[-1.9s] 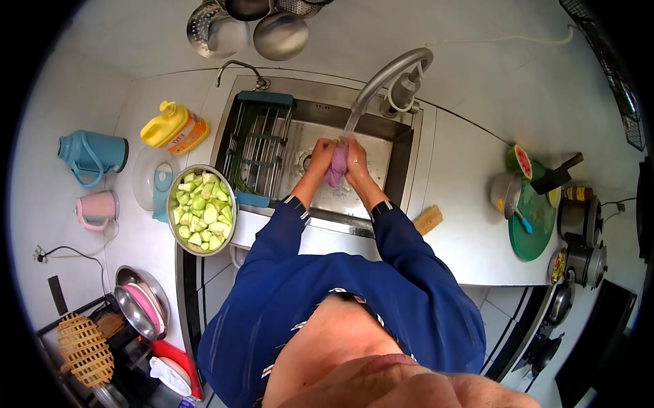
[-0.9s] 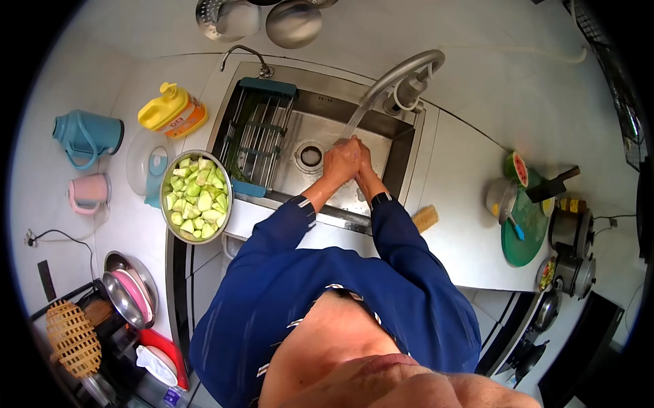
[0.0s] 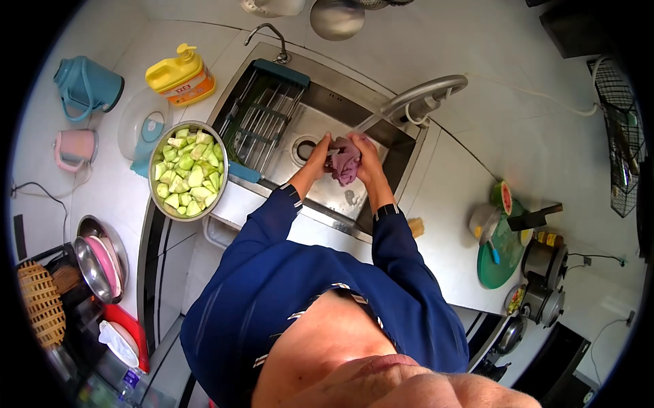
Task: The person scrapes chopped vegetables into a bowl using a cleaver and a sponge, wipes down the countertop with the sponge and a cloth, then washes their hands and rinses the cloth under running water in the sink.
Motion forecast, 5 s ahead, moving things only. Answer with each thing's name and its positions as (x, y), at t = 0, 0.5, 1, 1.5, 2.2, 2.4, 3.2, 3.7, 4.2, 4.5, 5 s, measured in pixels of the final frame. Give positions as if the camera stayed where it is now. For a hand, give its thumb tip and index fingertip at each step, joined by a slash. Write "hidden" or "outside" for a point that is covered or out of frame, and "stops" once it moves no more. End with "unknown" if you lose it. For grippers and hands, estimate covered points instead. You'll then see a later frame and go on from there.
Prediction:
purple cloth: (344, 160) (352, 154) (349, 155) (363, 156) (362, 156) (359, 165) (344, 156) (349, 153) (334, 146) (336, 145) (352, 152)
left hand: (328, 135)/(337, 139) (345, 140)/(354, 147) (368, 177)/(360, 175) (361, 152)/(356, 150) (362, 150)/(363, 141) (367, 172)/(366, 161) (353, 134)/(346, 136) (353, 129)/(344, 117) (335, 118)/(333, 117) (327, 118)/(327, 127) (331, 120)/(338, 119)
right hand: (356, 135)/(350, 134) (369, 134)/(364, 130) (363, 145)/(347, 146) (368, 135)/(356, 140) (366, 141)/(350, 136) (367, 140)/(356, 142) (356, 138)/(346, 142) (357, 135)/(342, 130) (347, 136)/(336, 132) (340, 140)/(338, 143) (361, 133)/(357, 133)

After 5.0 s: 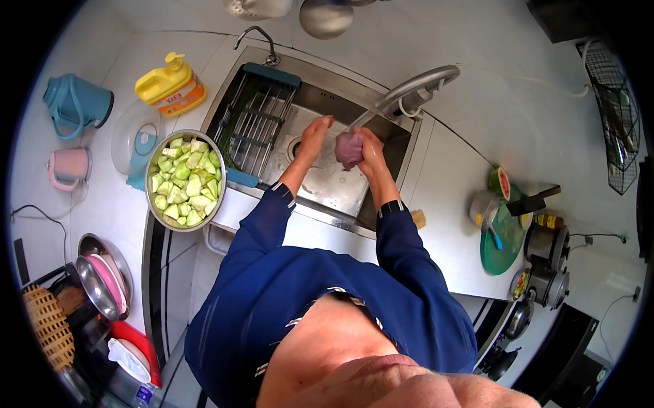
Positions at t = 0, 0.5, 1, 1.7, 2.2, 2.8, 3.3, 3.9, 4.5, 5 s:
purple cloth: (348, 149) (339, 157) (337, 147) (352, 151) (340, 151) (349, 163) (341, 172) (349, 178) (346, 182) (342, 187)
left hand: (325, 118)/(332, 117) (333, 150)/(330, 145) (322, 122)/(317, 119) (351, 141)/(356, 140) (346, 156)/(347, 149) (359, 165)/(361, 157) (343, 172)/(340, 168) (342, 178)/(344, 169) (345, 195)/(339, 197) (344, 179)/(344, 176)
right hand: (356, 129)/(352, 129) (364, 142)/(362, 145) (357, 131)/(356, 130) (361, 123)/(358, 126) (411, 126)/(407, 127) (364, 163)/(348, 148) (338, 175)/(341, 172) (348, 183)/(348, 175) (349, 186)/(349, 175) (339, 196)/(348, 195)

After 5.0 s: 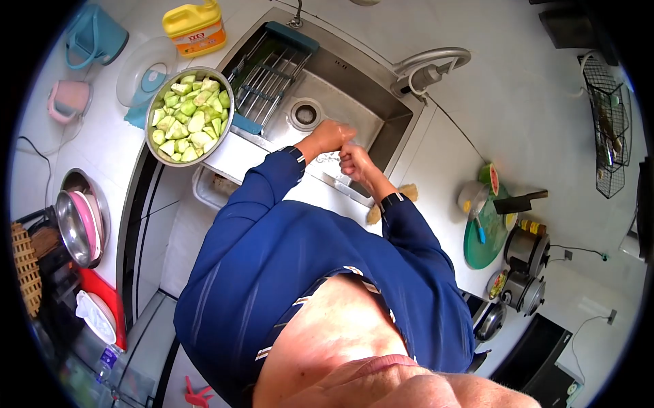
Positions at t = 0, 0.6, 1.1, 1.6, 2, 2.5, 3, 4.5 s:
purple cloth: (345, 145) (345, 127) (344, 141) (344, 124) (347, 143) (342, 138) (358, 133) (335, 175)
left hand: (347, 138)/(348, 135) (349, 130)/(348, 126) (338, 142)/(341, 135) (339, 133)/(342, 130) (346, 157)/(344, 151) (342, 135)/(344, 131) (342, 125)/(341, 118) (349, 166)/(357, 168)
right hand: (341, 153)/(350, 152) (367, 143)/(376, 114) (343, 145)/(346, 141) (352, 144)/(364, 115) (356, 144)/(353, 132) (334, 148)/(342, 150) (364, 140)/(364, 147) (389, 188)/(373, 170)

